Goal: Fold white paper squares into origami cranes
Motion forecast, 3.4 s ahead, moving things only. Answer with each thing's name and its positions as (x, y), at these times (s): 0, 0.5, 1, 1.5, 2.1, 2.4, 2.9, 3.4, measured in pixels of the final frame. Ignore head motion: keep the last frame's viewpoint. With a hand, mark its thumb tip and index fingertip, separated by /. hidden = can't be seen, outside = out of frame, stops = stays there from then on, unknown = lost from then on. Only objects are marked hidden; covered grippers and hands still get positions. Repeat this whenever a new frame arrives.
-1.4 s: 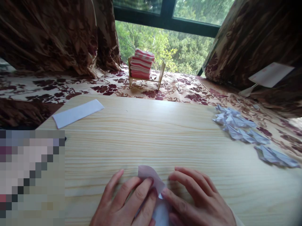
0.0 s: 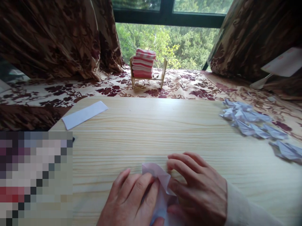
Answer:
partly folded white origami paper: (161, 196) (164, 200) (161, 210) (164, 215) (164, 217) (161, 217) (159, 209) (157, 209)
left hand: (162, 212)/(160, 186) (162, 211)/(161, 186) (139, 188)/(142, 174) (149, 186)/(155, 186) (148, 198)/(159, 190) (150, 199)/(161, 191) (154, 206)/(157, 189) (150, 204)/(155, 191)
right hand: (168, 208)/(165, 185) (180, 195)/(172, 196) (180, 200)/(171, 196) (184, 205)/(173, 200) (184, 204)/(174, 201) (175, 209)/(170, 201) (171, 197)/(166, 194) (166, 201)/(158, 190)

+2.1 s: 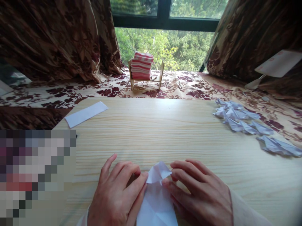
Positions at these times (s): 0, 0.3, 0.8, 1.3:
partly folded white origami paper: (156, 197) (154, 198) (152, 192) (150, 193)
left hand: (142, 182)/(152, 176) (144, 183)/(154, 177) (148, 188)/(151, 176) (144, 188)/(150, 179)
right hand: (173, 187)/(165, 186) (165, 191)/(162, 187) (163, 182)/(159, 182) (158, 185)/(152, 178)

